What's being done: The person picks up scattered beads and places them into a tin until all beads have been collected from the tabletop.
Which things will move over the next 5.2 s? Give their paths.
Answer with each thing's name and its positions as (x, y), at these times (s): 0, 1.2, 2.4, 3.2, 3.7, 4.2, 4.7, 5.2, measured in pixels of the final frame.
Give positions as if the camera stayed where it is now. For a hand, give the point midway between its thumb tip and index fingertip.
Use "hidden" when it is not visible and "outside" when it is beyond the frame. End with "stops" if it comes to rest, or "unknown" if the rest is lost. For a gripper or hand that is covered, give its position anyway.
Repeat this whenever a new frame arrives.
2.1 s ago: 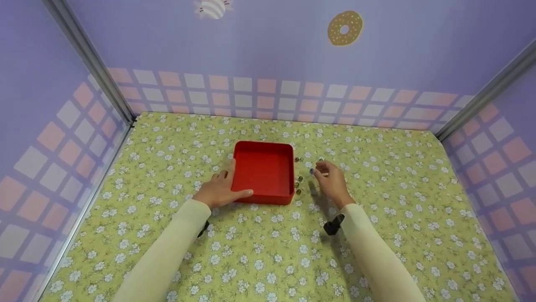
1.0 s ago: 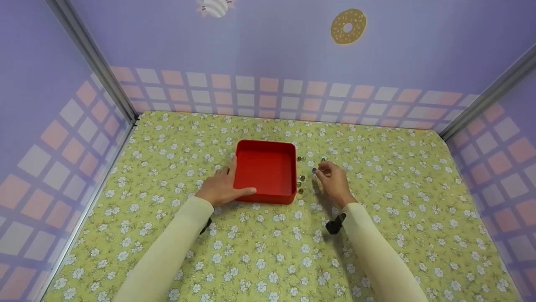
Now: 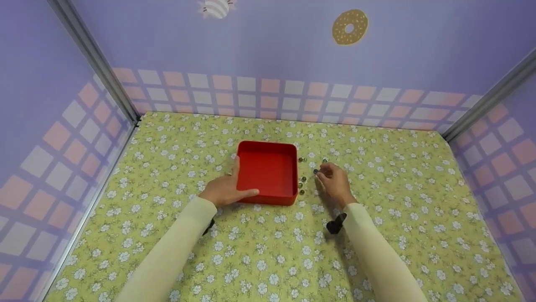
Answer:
blue glass bead: (316, 171) (315, 171) (317, 170) (320, 168) (318, 164) (315, 162) (310, 159) (307, 158)
right hand: (315, 167) (312, 167) (314, 168) (316, 165) (314, 161) (311, 159) (306, 157) (302, 156)

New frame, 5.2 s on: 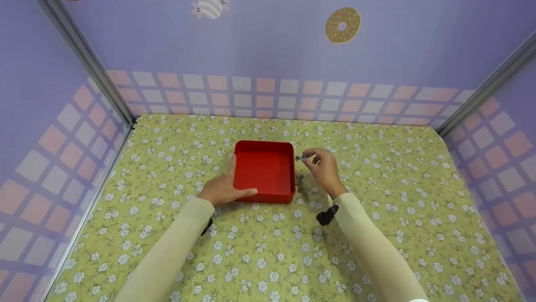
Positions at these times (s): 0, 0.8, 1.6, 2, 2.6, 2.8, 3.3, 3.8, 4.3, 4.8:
blue glass bead: (304, 156) (311, 155) (300, 154) (298, 150) (294, 144) (285, 143) (274, 143) (270, 150) stops
right hand: (299, 154) (299, 154) (291, 154) (288, 155) (281, 154) (278, 154) (272, 155) (268, 156) stops

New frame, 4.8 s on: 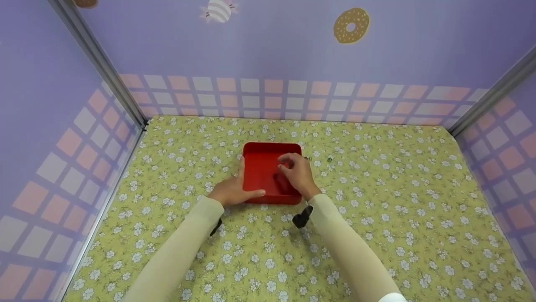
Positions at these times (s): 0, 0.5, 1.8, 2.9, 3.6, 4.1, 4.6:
blue glass bead: (280, 163) (295, 157) stops
right hand: (275, 159) (276, 158) (285, 154) (301, 153) (310, 152) (314, 154) (317, 158)

